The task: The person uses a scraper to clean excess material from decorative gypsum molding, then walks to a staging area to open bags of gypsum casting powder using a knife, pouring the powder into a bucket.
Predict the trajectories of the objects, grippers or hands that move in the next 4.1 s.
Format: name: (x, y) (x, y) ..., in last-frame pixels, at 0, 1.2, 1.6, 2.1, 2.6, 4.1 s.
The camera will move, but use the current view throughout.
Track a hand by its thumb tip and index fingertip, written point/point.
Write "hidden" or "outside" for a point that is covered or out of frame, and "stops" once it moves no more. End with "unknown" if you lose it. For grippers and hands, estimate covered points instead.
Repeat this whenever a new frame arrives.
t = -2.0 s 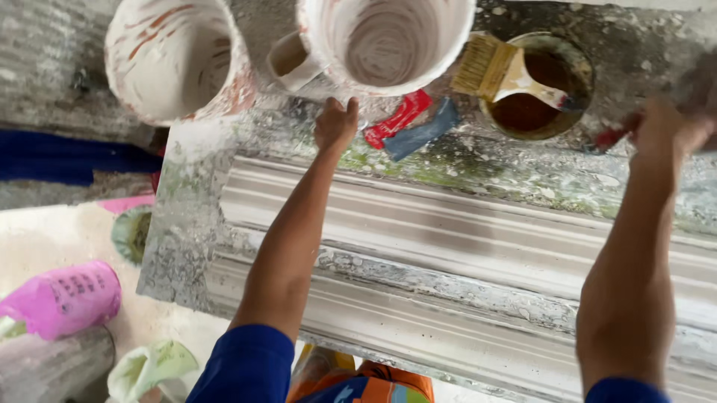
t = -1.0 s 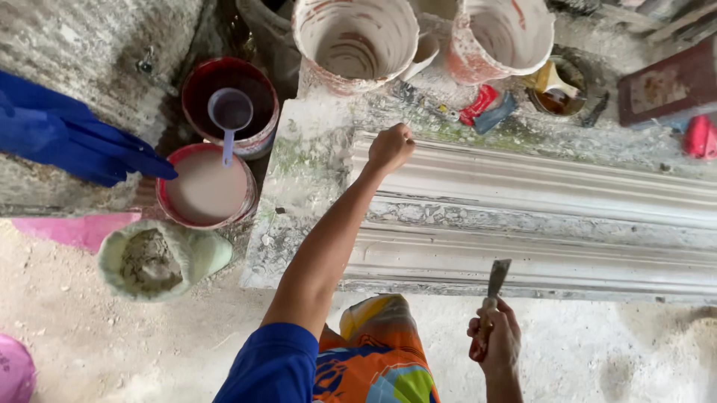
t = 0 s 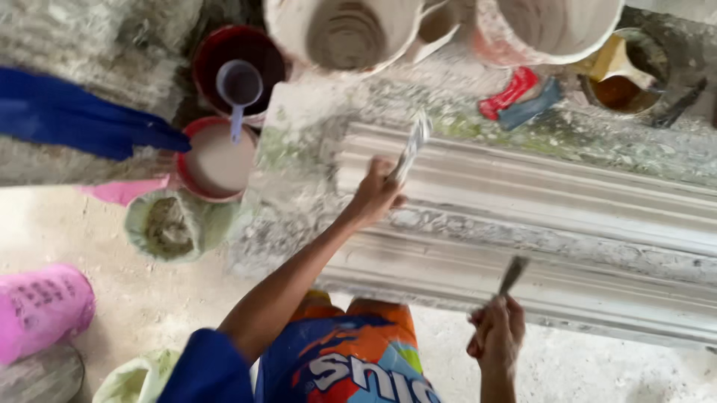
red-handled scraper: (500, 300) (210, 317) (205, 340) (190, 323) (173, 334) (220, 354)
scraper with plaster-crusted yellow handle: (408, 157) (267, 297) (260, 288) (264, 283) (264, 290) (273, 287)
left hand: (406, 184)/(395, 177) (270, 295)/(283, 303) (263, 293)/(274, 307) (264, 299)/(277, 300) (272, 307)/(271, 296) (280, 315)/(273, 307)
right hand: (501, 305)/(499, 300) (251, 276)/(272, 273) (253, 308)/(269, 295) (244, 282)/(257, 259) (235, 291)/(253, 265) (255, 313)/(277, 299)

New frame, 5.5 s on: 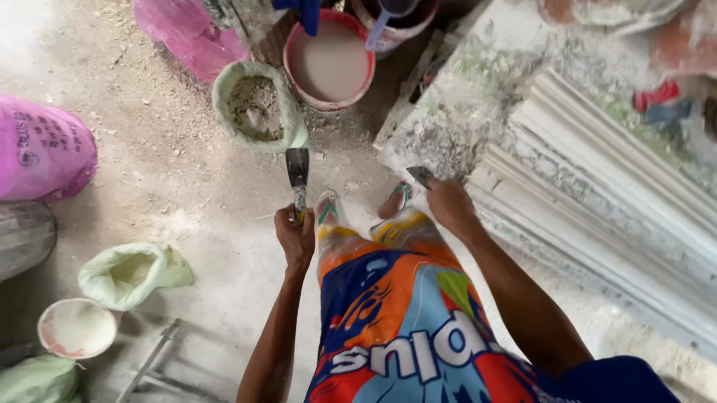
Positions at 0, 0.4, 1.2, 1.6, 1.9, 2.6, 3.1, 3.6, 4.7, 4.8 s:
red-handled scraper: (432, 186) (510, 229) outside outside stops
scraper with plaster-crusted yellow handle: (299, 188) (313, 152) (459, 194) (536, 214) (522, 254) (498, 232) (477, 175) (436, 194) (385, 140) (392, 139)
left hand: (310, 211)/(293, 208) (321, 182)/(301, 177) (471, 228)/(459, 223) (559, 266)/(542, 247) (431, 299)/(413, 284) (372, 356)/(353, 352) (361, 372)/(347, 367) (367, 368)/(353, 370) (300, 313)/(287, 317) (299, 322)/(286, 326)
right hand: (429, 196)/(430, 190) (519, 232)/(515, 225) outside (528, 236)/(522, 228) (535, 274)/(526, 270) (506, 244)/(499, 251) (485, 201)/(479, 165) (445, 223)/(440, 201) (403, 156)/(397, 139) (384, 154)/(375, 135)

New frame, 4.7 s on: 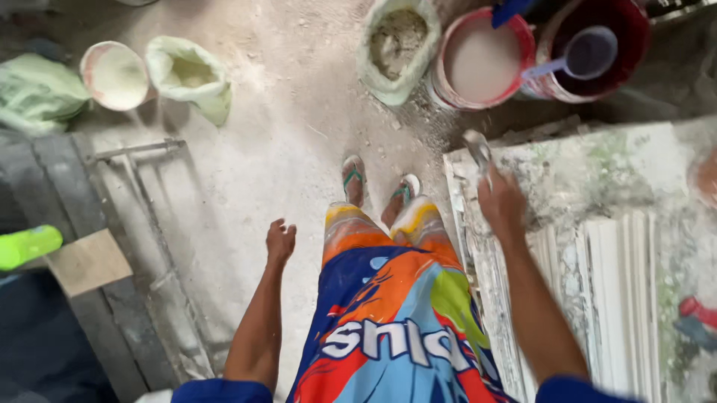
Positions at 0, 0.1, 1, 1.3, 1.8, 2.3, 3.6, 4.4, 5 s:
scraper with plaster-crusted yellow handle: (483, 160) (490, 164) (637, 150) (525, 223) (611, 201) (616, 183) (584, 100) (450, 95) (513, 188)
left hand: (296, 225)/(283, 219) (290, 230)/(277, 224) (288, 226)/(281, 220) (301, 243)/(291, 239) (288, 154)/(278, 145) (297, 213)/(284, 203) (295, 234)/(280, 228) (289, 278)/(277, 275) (299, 226)/(287, 220)
right hand: (485, 184)/(491, 169) (473, 170)/(480, 150) (648, 170)/(649, 193) (506, 238)/(532, 224) (591, 212)/(605, 204) (589, 200)/(613, 187) (558, 131)/(574, 121) (445, 96)/(456, 101) (520, 202)/(518, 195)

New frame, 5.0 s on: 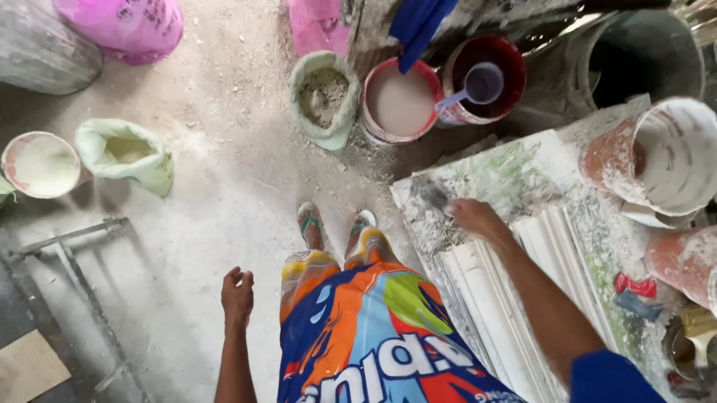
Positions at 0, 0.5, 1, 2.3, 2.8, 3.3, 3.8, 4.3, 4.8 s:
scraper with plaster-crusted yellow handle: (444, 204) (439, 200) (430, 152) (328, 126) (268, 145) hidden hidden hidden hidden
left hand: (251, 279)/(238, 276) (257, 314)/(250, 314) (255, 277)/(246, 274) (222, 320)/(217, 323) (124, 265)/(130, 269) (39, 184)/(56, 200) outside outside outside
right hand: (452, 215)/(451, 209) (458, 222)/(451, 217) (436, 164)/(431, 168) (333, 175)/(324, 141) (265, 157)/(282, 165) (118, 2)/(137, 8) outside outside outside

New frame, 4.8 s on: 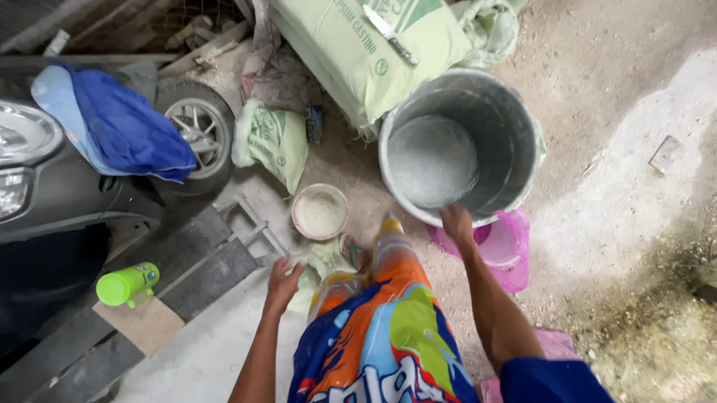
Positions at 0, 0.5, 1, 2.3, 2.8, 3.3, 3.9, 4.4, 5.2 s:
knife with dark handle: (391, 36) (384, 34) outside outside outside outside (328, 100) (433, 310) (421, 328)
full green gypsum casting sack: (364, 47) (364, 47) (364, 47) (334, 47) (356, 40) (328, 89) (312, 160) (374, 312) (384, 308)
left hand: (306, 266)/(290, 262) (320, 147)/(306, 156) (349, 52)/(332, 84) (278, 80)/(266, 102) (282, 78)/(279, 101) (284, 146)/(285, 153) (331, 250)/(333, 253) outside/(322, 401) (353, 376)/(345, 365)
right hand: (437, 211)/(442, 210) (387, 58)/(409, 35) (469, 6)/(466, 21) outside unknown

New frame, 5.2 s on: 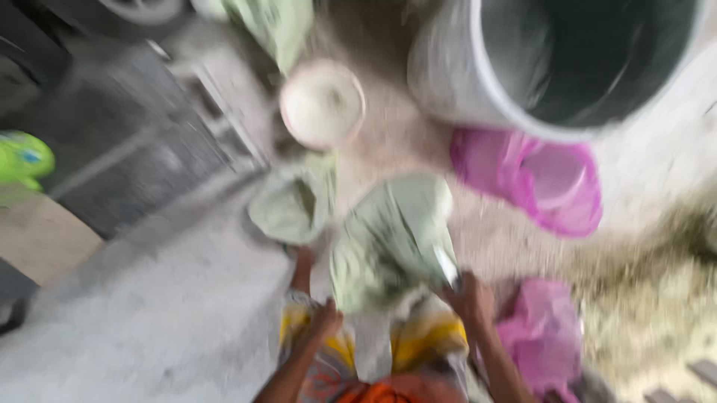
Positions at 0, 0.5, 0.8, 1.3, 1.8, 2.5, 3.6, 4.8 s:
knife with dark handle: (450, 272) (455, 220) (526, 166) (512, 167) stops
full green gypsum casting sack: (390, 244) (386, 211) (390, 207) (390, 207) (387, 211) (390, 313) (377, 228) (410, 234)
left hand: (351, 323)/(340, 309) (356, 276)/(346, 270) (375, 203)/(370, 197) (394, 165)/(370, 149) (385, 172)/(375, 159) (352, 333)/(344, 314) (401, 288)/(367, 277) (420, 329)/(419, 337)
right hand: (442, 291)/(460, 291) (450, 230)/(457, 227) (522, 173)/(528, 168) (448, 195)/(458, 196) (433, 192)/(436, 188) (447, 377)/(456, 361) (419, 244)/(415, 235) (464, 235)/(456, 229)

